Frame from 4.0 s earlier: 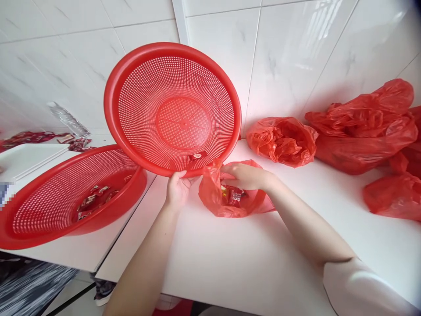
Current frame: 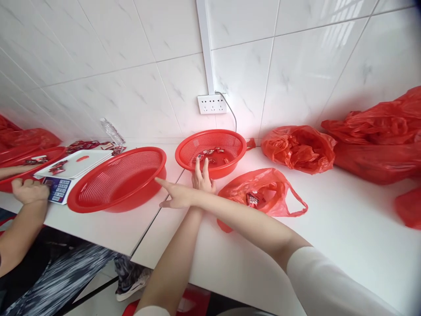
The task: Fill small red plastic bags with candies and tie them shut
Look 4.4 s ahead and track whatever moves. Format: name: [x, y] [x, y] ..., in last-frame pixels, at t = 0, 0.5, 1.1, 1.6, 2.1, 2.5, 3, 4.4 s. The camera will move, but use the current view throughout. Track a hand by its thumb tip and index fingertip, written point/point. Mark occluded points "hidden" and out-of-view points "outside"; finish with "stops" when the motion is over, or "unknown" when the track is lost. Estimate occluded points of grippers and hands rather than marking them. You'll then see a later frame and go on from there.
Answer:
small red plastic bag: [255, 196] [257, 199] [314, 163] [305, 191] [280, 187] [265, 176] [265, 185] [287, 173]
left hand: [211, 180]/[206, 159] [239, 206]/[230, 194] [214, 119]/[211, 99] [297, 174]/[285, 178] [261, 142]/[271, 150] [247, 141]/[260, 138] [266, 160]/[262, 176] [240, 151]/[234, 170]
right hand: [158, 208]/[153, 178] [276, 188]/[280, 159] [377, 103]/outside [296, 164]/[285, 157] [282, 148]/[280, 134] [279, 171]/[272, 165] [266, 140]/[245, 141] [327, 121]/[317, 135]

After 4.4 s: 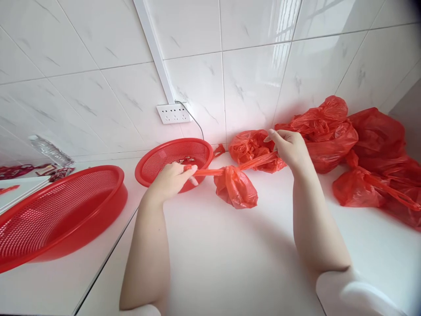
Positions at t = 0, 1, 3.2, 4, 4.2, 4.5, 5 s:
small red plastic bag: [236, 187] [385, 194] [416, 177] stops
small red plastic bag: hidden hidden [223, 161] [211, 180] [209, 182] [221, 196] [219, 185]
left hand: [198, 167]/[197, 186] [205, 174]/[203, 173] [217, 154]/[219, 157] [204, 177]/[206, 183] [183, 182]/[191, 177] [191, 168]/[202, 165] [228, 192]/[225, 203]
right hand: [270, 131]/[266, 143] [375, 174]/[370, 176] [239, 163]/[241, 165] [231, 177]/[227, 168] [240, 175]/[247, 179] [235, 178]/[237, 184] [248, 172]/[244, 179]

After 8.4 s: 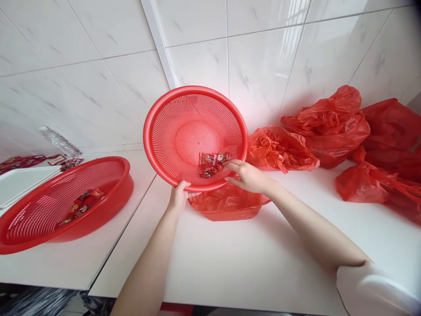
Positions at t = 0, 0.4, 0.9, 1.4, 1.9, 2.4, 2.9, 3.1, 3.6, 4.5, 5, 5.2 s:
red plastic colander basket: [195, 139] [228, 141] [206, 144] [189, 140] [215, 142] [213, 143] [195, 138] [202, 138] [202, 140] [209, 142] stops
red wrapped candies: hidden [230, 176] [230, 168] [227, 197] [227, 204] [227, 204] hidden hidden hidden hidden hidden hidden
dark red wrapped candies: hidden hidden hidden hidden [228, 176] [223, 188] [228, 200] [228, 200] hidden hidden hidden hidden
left hand: [191, 183]/[189, 182] [205, 191]/[205, 187] [197, 186]/[195, 184] [189, 182]/[187, 180] [200, 188]/[199, 184] [199, 188]/[198, 185] [190, 184]/[187, 181] [193, 185]/[191, 182] stops
right hand: [227, 178]/[222, 173] [230, 182]/[223, 173] [229, 163]/[224, 167] [223, 192]/[225, 194] [227, 178]/[224, 170] [223, 196]/[215, 192] [230, 176]/[230, 178] [227, 180]/[221, 170] [227, 187]/[219, 186] [228, 185]/[222, 183] [232, 190]/[234, 187] [231, 193]/[225, 182]

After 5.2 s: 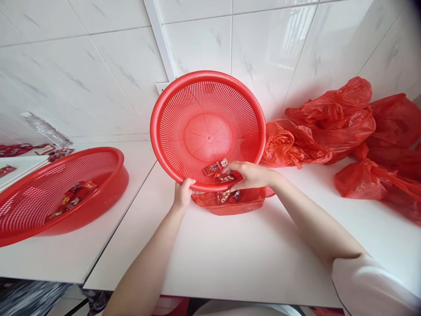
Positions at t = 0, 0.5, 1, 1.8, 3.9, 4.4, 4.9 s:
red plastic colander basket: [62, 194] [62, 194] [62, 194] [62, 194] hidden hidden [179, 151]
red plastic colander basket: [208, 132] [210, 130] [204, 130] [216, 133] [35, 209] [46, 209] [64, 191]
red candy packet: [214, 168] [214, 168] [214, 168] [216, 182] hidden hidden hidden
right hand: [231, 188]/[225, 176] [228, 176]/[221, 173] [233, 175]/[227, 176] [226, 195]/[215, 182] [183, 189]/[181, 178] [122, 208]/[123, 195] [101, 205]/[106, 189]

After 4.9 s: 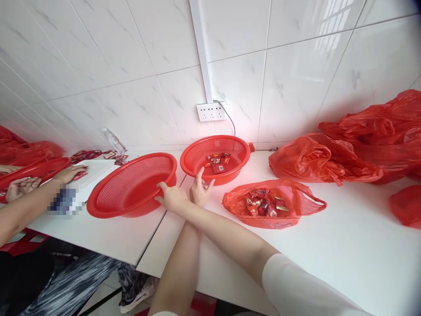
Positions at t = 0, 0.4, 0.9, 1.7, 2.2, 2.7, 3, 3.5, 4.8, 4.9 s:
small red plastic bag: [266, 204] [266, 204] [267, 195] [285, 175] [273, 176] [281, 172] [287, 168] [285, 174] [282, 177] [283, 179]
left hand: [215, 180]/[212, 177] [211, 182]/[211, 178] [230, 197]/[224, 203] [277, 160]/[273, 172] [256, 148]/[268, 158] [267, 163]/[277, 164] [266, 162]/[272, 171] [265, 158]/[267, 167] [260, 152]/[265, 156] [260, 158]/[266, 154]
right hand: [156, 199]/[158, 187] [186, 229]/[177, 216] [318, 199]/[311, 190] [288, 160]/[276, 148] [291, 178]/[291, 181] [280, 155]/[265, 153] [279, 159]/[271, 158] [276, 164]/[266, 167] [272, 172]/[271, 172] [264, 179]/[266, 174]

